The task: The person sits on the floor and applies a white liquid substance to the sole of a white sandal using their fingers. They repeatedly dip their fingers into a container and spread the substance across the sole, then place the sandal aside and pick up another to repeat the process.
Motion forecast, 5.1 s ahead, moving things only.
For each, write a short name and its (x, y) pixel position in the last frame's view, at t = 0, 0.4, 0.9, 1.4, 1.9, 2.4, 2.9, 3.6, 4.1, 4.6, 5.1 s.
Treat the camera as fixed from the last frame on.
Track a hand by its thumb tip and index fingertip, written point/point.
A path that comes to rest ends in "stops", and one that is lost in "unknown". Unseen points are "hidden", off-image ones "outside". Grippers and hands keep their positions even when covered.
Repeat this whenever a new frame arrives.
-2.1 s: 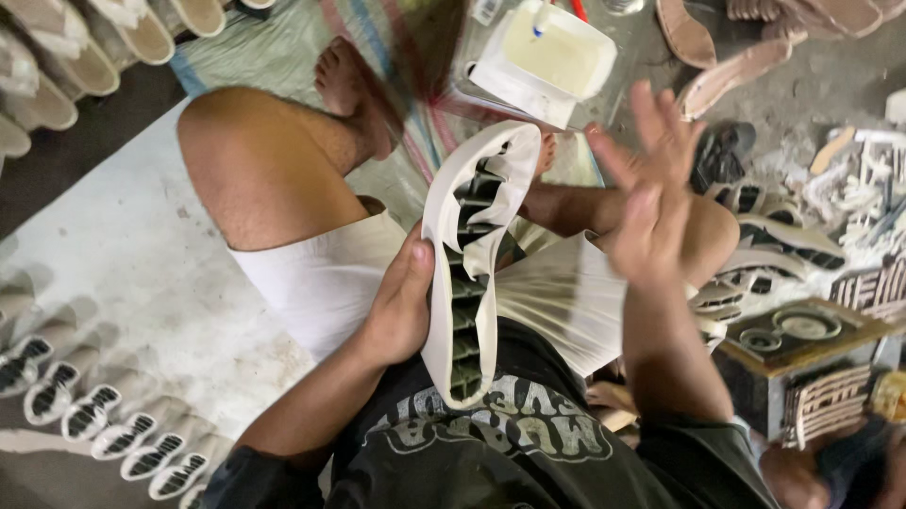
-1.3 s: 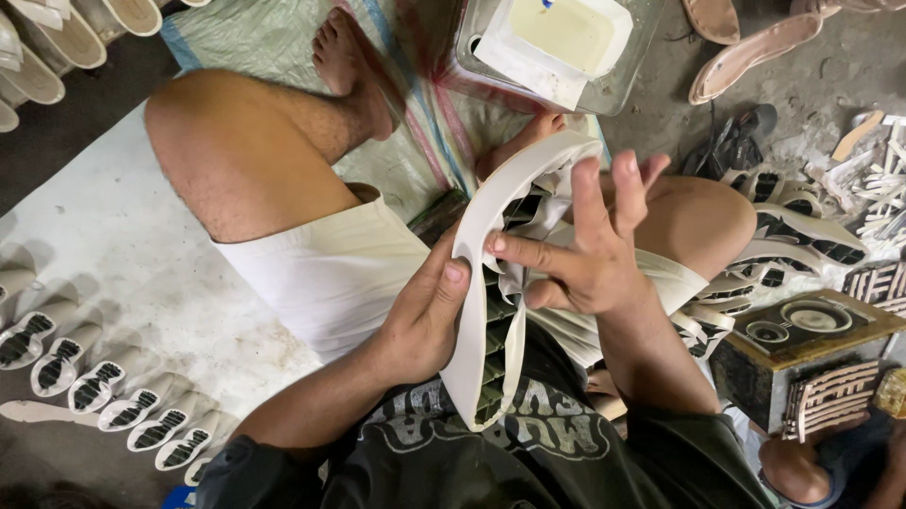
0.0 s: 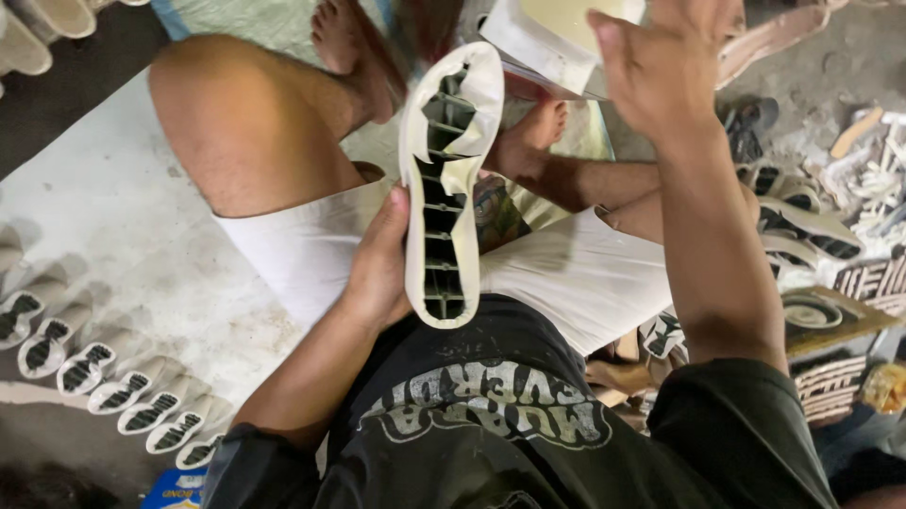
white wedge sandal with black ribbed underside: (446, 187) (469, 188) (479, 194) (475, 183) (441, 179) (445, 176) (468, 169) (477, 189) (480, 198) (465, 195) (425, 185)
left hand: (397, 186)/(447, 175) (428, 203)/(450, 163) (444, 223)/(458, 165) (437, 212)/(450, 157) (401, 193)/(423, 174) (400, 193)/(426, 153) (438, 206)/(442, 147) (445, 205)/(457, 159) (445, 207)/(468, 171) (435, 206)/(446, 164) (409, 287)/(385, 161)
right hand: (605, 27)/(598, 27) (595, 259)/(521, 202) (550, 352)/(483, 270) (553, 376)/(481, 293) (620, 106)/(598, 97) (617, 102)/(606, 100) (534, 337)/(482, 243) (538, 374)/(484, 295) (544, 390)/(485, 325) (610, 343)/(546, 253) (635, 27)/(616, 21)

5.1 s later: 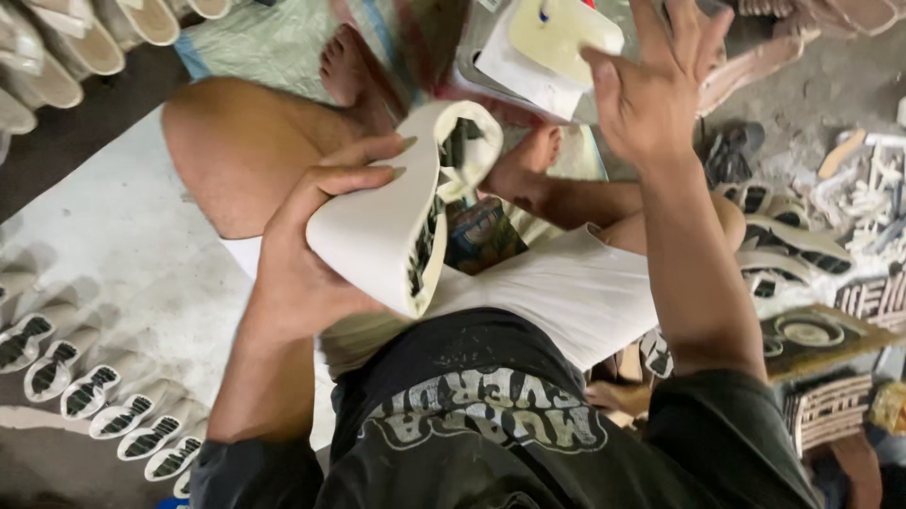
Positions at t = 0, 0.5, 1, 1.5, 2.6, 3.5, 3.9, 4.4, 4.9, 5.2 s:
white wedge sandal with black ribbed underside: (411, 205) (448, 227) (467, 237) (471, 247) (467, 250) (418, 237) (465, 272) (466, 273) (463, 264) (454, 262)
left hand: (396, 299)/(374, 185) (446, 279)/(432, 186) (458, 275)/(452, 198) (467, 284)/(464, 207) (466, 289)/(465, 217) (386, 184)/(429, 158) (453, 213)/(461, 147) (458, 216)/(463, 147) (442, 200)/(440, 131) (435, 206)/(427, 136)
right hand: (600, 65)/(585, 60) (573, 317)/(491, 220) (519, 327)/(470, 232) (515, 331)/(467, 253) (517, 343)/(466, 266) (591, 87)/(597, 97) (577, 232)/(515, 172) (544, 248)/(504, 166) (505, 304)/(462, 232) (499, 276)/(491, 148)

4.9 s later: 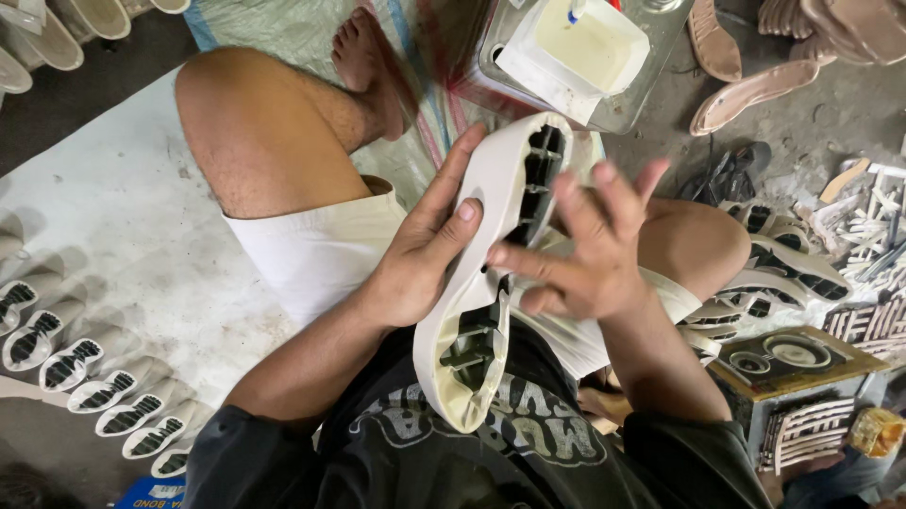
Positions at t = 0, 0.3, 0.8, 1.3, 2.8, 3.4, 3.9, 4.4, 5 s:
white wedge sandal with black ribbed underside: (488, 269) (479, 266) (441, 216) (472, 228) (487, 212) (508, 192) (468, 190) (466, 179) (500, 219)
left hand: (475, 202)/(476, 129) (466, 207)/(461, 132) (412, 164)/(411, 128) (438, 222)/(466, 173) (458, 244)/(438, 158) (474, 243)/(447, 167) (440, 221)/(412, 131) (408, 203)/(435, 120) (457, 244)/(455, 153)
right hand: (529, 315)/(491, 236) (528, 285)/(529, 152) (519, 300)/(484, 213) (615, 96)/(608, 86) (541, 326)/(501, 229) (577, 294)/(626, 206) (643, 261)/(668, 195) (517, 205)/(518, 168) (524, 311)/(491, 248)

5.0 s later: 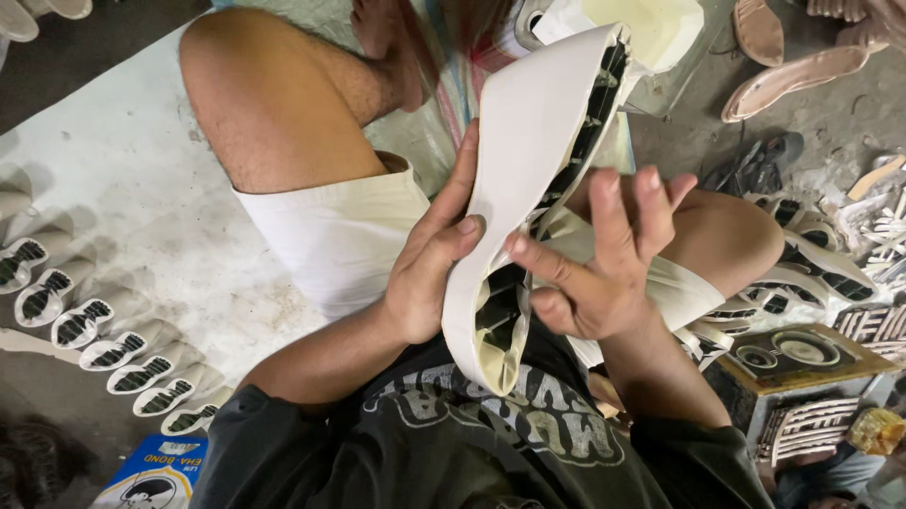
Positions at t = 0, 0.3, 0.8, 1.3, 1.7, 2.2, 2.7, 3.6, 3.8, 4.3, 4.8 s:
white wedge sandal with black ribbed underside: (521, 201) (512, 208) (477, 140) (516, 154) (528, 165) (536, 169) (512, 172) (488, 121) (528, 130) (559, 149) (562, 160)
left hand: (473, 227)/(474, 126) (462, 233)/(463, 139) (408, 152)/(500, 158) (453, 195)/(467, 117) (462, 209)/(487, 131) (468, 201)/(491, 137) (452, 205)/(473, 129) (391, 149)/(480, 146) (429, 167)/(503, 173) (463, 184)/(527, 170) (471, 185)/(542, 170)
right hand: (541, 301)/(508, 231) (631, 202)/(612, 99) (667, 47)/(644, 61) (572, 296)/(504, 235) (540, 351)/(480, 261) (543, 380)/(477, 290) (527, 308)/(507, 188) (687, 77)/(685, 107) (652, 197)/(579, 152) (533, 351)/(477, 267) (543, 371)/(485, 275)

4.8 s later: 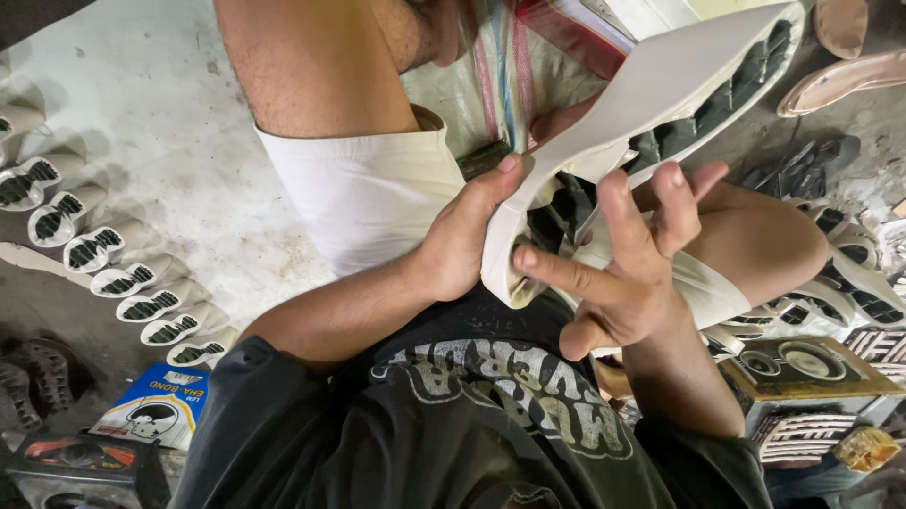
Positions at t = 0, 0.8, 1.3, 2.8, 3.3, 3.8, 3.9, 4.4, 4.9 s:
white wedge sandal with black ribbed underside: (616, 139) (605, 142) (629, 184) (573, 269) (575, 264) (569, 267) (571, 263) (523, 177) (526, 190)
left hand: (511, 156)/(588, 148) (487, 128)/(578, 160) (411, 70)/(550, 118) (487, 201)/(588, 82) (483, 206)/(575, 75) (482, 209)/(572, 85) (482, 207)/(564, 89) (444, 42)/(561, 64) (441, 81)/(556, 94)
right hand: (564, 366)/(511, 256) (696, 302)/(720, 210) (763, 223)/outside (581, 281)/(592, 155) (566, 292)/(570, 189) (584, 271)/(594, 144) (585, 272)/(588, 139) outside/(756, 0) (761, 148)/(692, 116)

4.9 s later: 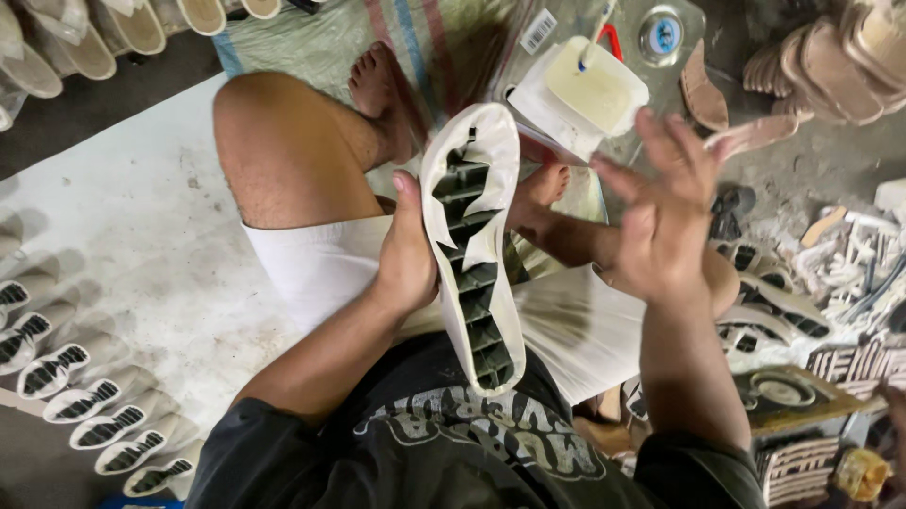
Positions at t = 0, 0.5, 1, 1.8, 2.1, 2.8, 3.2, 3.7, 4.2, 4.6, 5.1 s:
white wedge sandal with black ribbed underside: (474, 247) (491, 262) (469, 222) (489, 265) (490, 266) (459, 196) (484, 187) (521, 209) (524, 234) (528, 246) (386, 201)
left hand: (396, 173)/(486, 175) (420, 192)/(491, 193) (399, 205)/(447, 149) (416, 237)/(485, 179) (418, 241)/(478, 177) (392, 194)/(412, 128) (380, 177)/(442, 134) (405, 192)/(477, 161) (419, 199)/(469, 170) (432, 199)/(479, 169) (432, 304)/(373, 218)
right hand: (634, 195)/(590, 180) (519, 281)/(496, 193) (492, 348)/(476, 216) (502, 295)/(495, 200) (574, 248)/(566, 151) (658, 203)/(711, 133) (559, 283)/(677, 192) (562, 293)/(741, 261) (789, 337)/(718, 267) (759, 402)/(732, 281) (512, 340)/(587, 217)

